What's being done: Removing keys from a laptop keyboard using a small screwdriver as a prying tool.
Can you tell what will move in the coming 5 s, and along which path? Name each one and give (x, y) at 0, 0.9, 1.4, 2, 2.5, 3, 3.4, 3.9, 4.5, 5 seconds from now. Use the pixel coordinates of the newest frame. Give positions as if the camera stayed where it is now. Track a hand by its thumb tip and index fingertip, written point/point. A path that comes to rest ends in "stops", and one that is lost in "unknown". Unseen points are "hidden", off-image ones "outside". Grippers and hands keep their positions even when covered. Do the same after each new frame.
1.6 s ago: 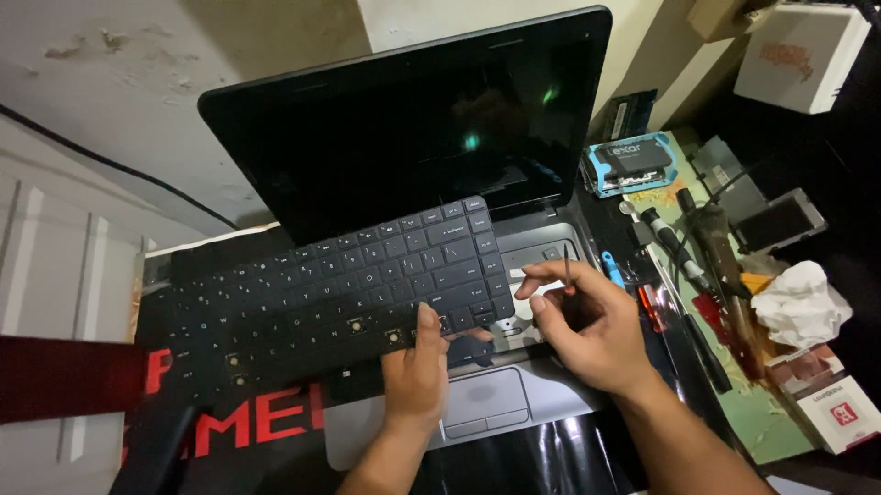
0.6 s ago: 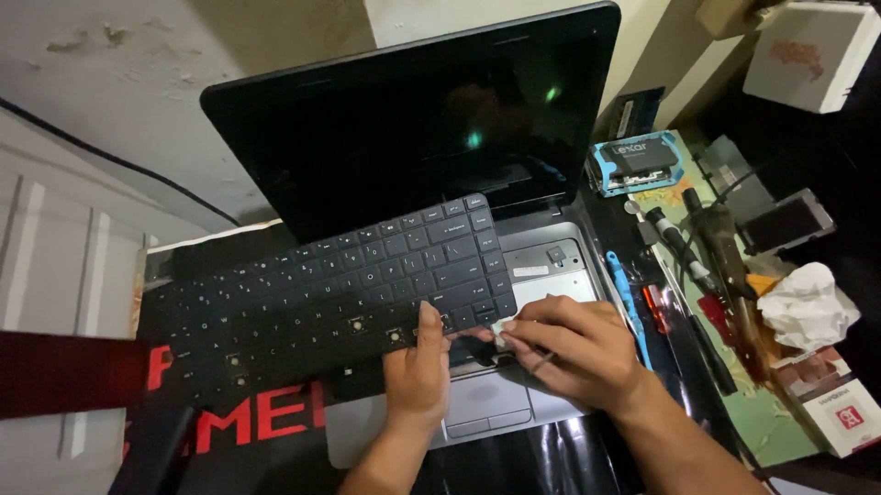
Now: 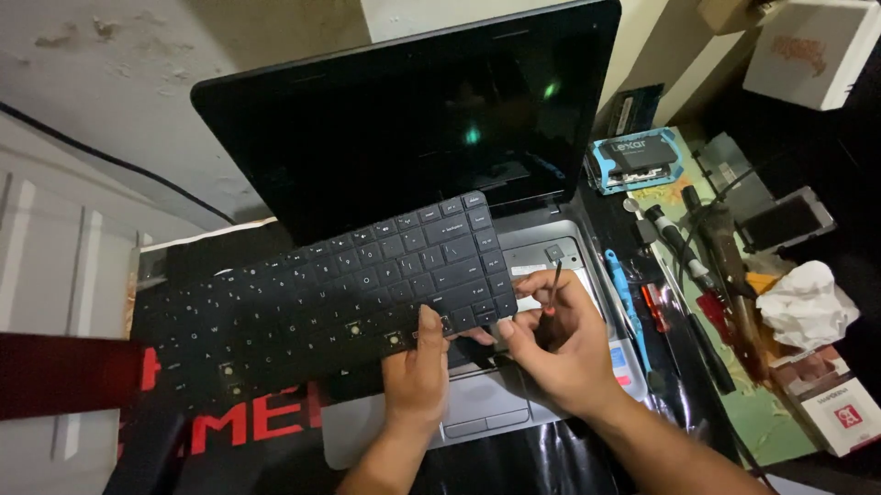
red and black thin screwdriver: (549, 308) (556, 308) (559, 306) (558, 309) (559, 309) (559, 301) (558, 298) stops
left hand: (428, 312)/(486, 340) (435, 309)/(482, 334) (438, 315)/(463, 310) (437, 314)/(474, 322) (436, 311)/(484, 344) (439, 317)/(457, 310) (440, 318)/(452, 301) (442, 317)/(452, 290) (442, 318)/(480, 332) (441, 322)/(482, 357)
right hand: (504, 327)/(519, 293) (504, 326)/(519, 294) (514, 322)/(526, 287) (508, 327)/(523, 287) (506, 325)/(524, 288) (515, 315)/(516, 279) (516, 312)/(518, 278) (518, 311)/(519, 275) (533, 305)/(528, 278) (523, 311)/(520, 283)

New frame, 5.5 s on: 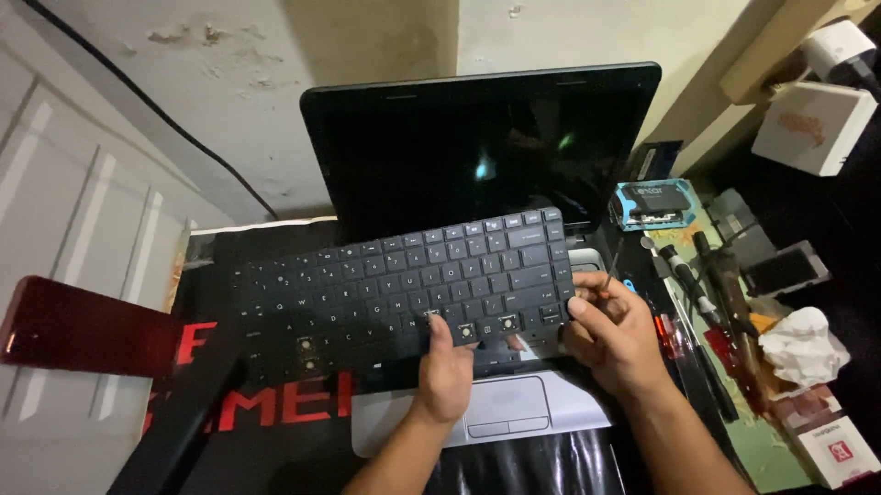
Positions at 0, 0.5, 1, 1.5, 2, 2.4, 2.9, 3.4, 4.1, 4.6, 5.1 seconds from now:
black laptop keyboard: (403, 298) (406, 288) (404, 284) (366, 300) (353, 311) (366, 309) (377, 306) (384, 304) (382, 302) (431, 321) (450, 303)
red and black thin screwdriver: (606, 286) (611, 294) (612, 295) (588, 313) (590, 294) (671, 270) (662, 289) stops
black and silver precision screwdriver: (690, 285) (690, 285) (690, 285) (690, 285) (690, 285) (690, 285) (690, 285) (690, 285) (673, 255) (810, 276) (667, 364)
left hand: (431, 318)/(518, 343) (431, 301)/(441, 271) (430, 292)/(416, 260) (501, 330)/(491, 302) (466, 350)/(496, 317) (513, 352)/(515, 311) (526, 320)/(512, 297) (533, 326)/(521, 305) (536, 328)/(508, 284) (578, 369)/(561, 340) (573, 372)/(557, 353)
right hand: (573, 306)/(570, 284) (575, 309)/(572, 288) (580, 306)/(564, 301) (544, 329)/(541, 321) (563, 304)/(546, 290) (657, 273)/(659, 265) (737, 284)/(739, 273) (729, 349)/(734, 342) (687, 274)/(694, 243) (799, 273)/(814, 264) (652, 363)/(745, 319)

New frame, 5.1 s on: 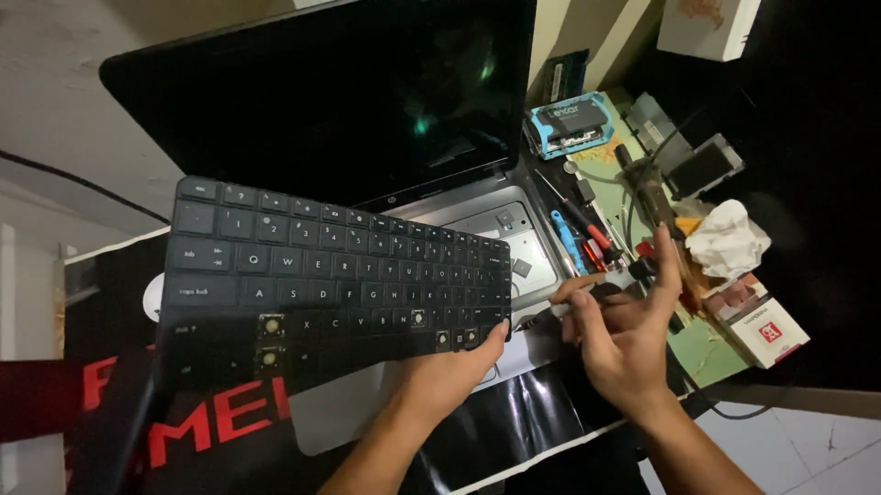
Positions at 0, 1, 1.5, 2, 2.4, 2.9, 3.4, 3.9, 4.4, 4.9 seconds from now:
black laptop keyboard: (365, 282) (360, 278) (365, 283) (335, 315) (297, 333) (327, 306) (358, 286) (360, 284) (364, 277) (361, 269)
black and silver precision screwdriver: (592, 294) (555, 333) (517, 330) (567, 318) (562, 328) (583, 352) (558, 330) (542, 333) (530, 333) (563, 335)
left hand: (504, 324)/(489, 306) (502, 323)/(470, 293) (507, 282)/(544, 307) (502, 319)/(474, 283) (468, 307)/(482, 325) (500, 321)/(478, 290) (501, 326)/(478, 296) (500, 323)/(480, 303) (499, 327)/(468, 298) (501, 325)/(471, 291)
right hand: (577, 297)/(657, 234) (534, 343)/(558, 313) (557, 333)/(554, 347) (654, 342)/(567, 314) (560, 338)/(547, 316) (575, 379)/(570, 348) (572, 340)/(562, 328) (575, 337)/(574, 336) (585, 342)/(546, 332) (578, 347)/(560, 328)

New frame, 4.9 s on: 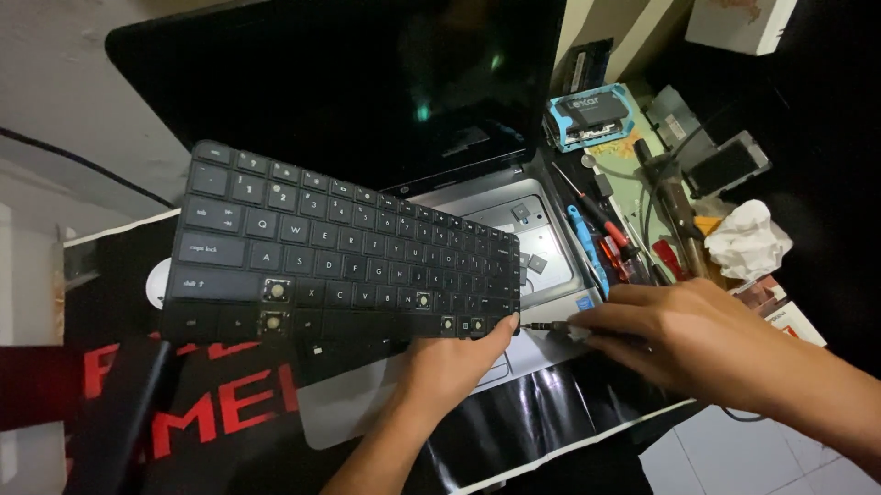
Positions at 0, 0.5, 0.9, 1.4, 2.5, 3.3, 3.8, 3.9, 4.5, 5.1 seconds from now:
black and silver precision screwdriver: (578, 330) (590, 324) (584, 323) (540, 324) (558, 328) (556, 326) (554, 324) (552, 321) (551, 320) (563, 327)
left hand: (512, 318)/(482, 283) (513, 320)/(480, 285) (511, 319)/(480, 286) (473, 347)/(507, 319) (506, 316)/(487, 308) (505, 318)/(483, 301) (503, 316)/(486, 301) (494, 325)/(498, 306) (502, 315)/(487, 312) (504, 318)/(483, 300)
right hand: (592, 344)/(574, 324) (595, 350)/(573, 327) (591, 348)/(570, 323) (570, 346)/(580, 339) (606, 348)/(529, 323) (611, 352)/(530, 327) (613, 352)/(530, 326) (611, 351)/(530, 323) (616, 354)/(532, 325) (632, 355)/(534, 327)

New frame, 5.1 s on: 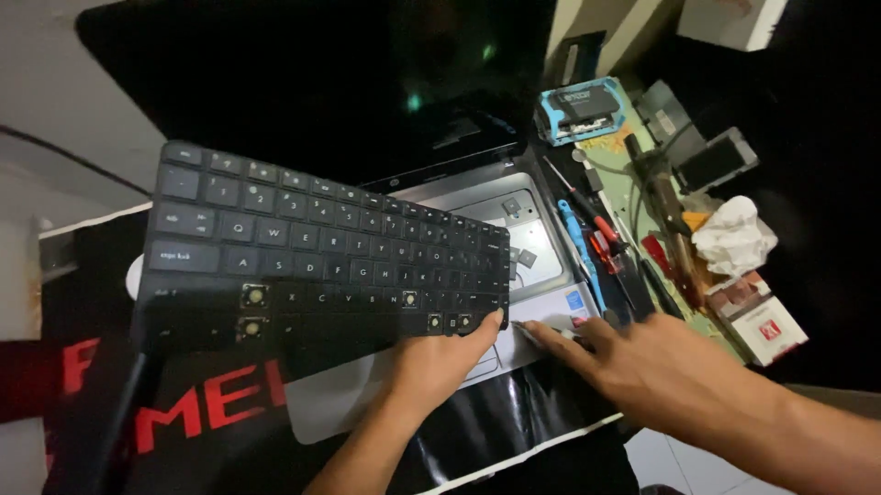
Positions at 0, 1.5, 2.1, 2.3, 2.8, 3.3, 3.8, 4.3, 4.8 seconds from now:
black laptop keyboard: (352, 257) (313, 284) (316, 282) (319, 283) (317, 283) (292, 286) (274, 311) (275, 326) (280, 343)
red and black thin screwdriver: (585, 209) (585, 209) (585, 209) (594, 209) (596, 209) (601, 275) (532, 313) (507, 316) (497, 312)
black and silver precision screwdriver: (564, 334) (651, 232) (655, 241) stops
left hand: (498, 314)/(477, 296) (474, 311)/(481, 310) (465, 313)/(480, 329) (473, 318)/(477, 321) (470, 320)/(477, 331) (449, 293)/(437, 275) (446, 286)/(459, 278) (441, 283)/(441, 265) (454, 288)/(452, 268)
right hand: (624, 354)/(527, 324) (648, 241)/(657, 225) (613, 248)/(626, 233) (616, 247)/(624, 230) (614, 240)/(629, 224) (620, 304)/(586, 255) (529, 331)/(512, 297) (496, 321)/(484, 285) (488, 316)/(477, 289)

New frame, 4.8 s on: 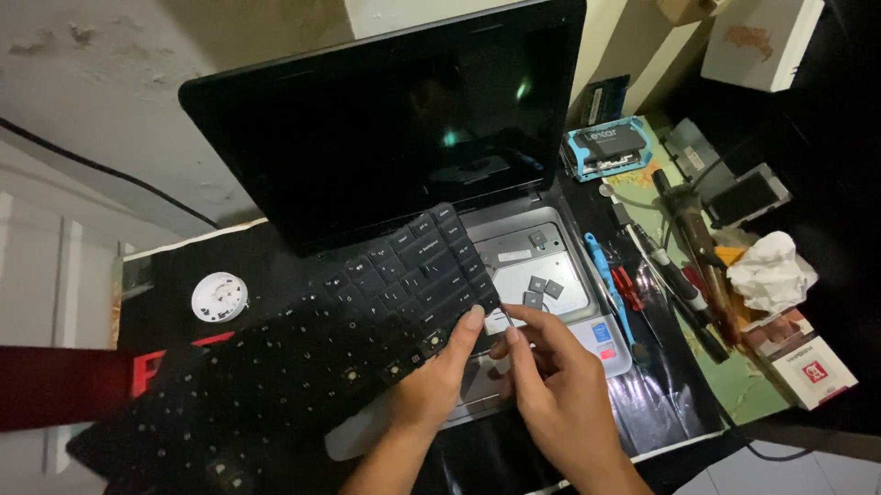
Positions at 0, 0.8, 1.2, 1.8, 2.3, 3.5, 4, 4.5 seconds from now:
black laptop keyboard: (319, 357) (373, 369) (386, 371) (365, 376) (362, 378) (361, 303) (364, 305) (354, 303)
red and black thin screwdriver: (518, 336) (510, 314) (505, 307) (504, 303) (508, 311) (592, 353) (593, 317) (595, 311)
left hand: (477, 312)/(475, 294) (493, 317)/(477, 297) (490, 312)/(472, 292) (493, 311)/(481, 291) (497, 315)/(488, 292) (491, 342)/(480, 309) (479, 348)/(463, 301) (488, 337)/(503, 352)
right hand: (509, 339)/(499, 313) (509, 316)/(499, 297) (505, 309)/(496, 299) (511, 310)/(499, 302) (513, 312)/(509, 294) (564, 348)/(549, 348) (587, 321)/(576, 272) (593, 318)/(639, 250)

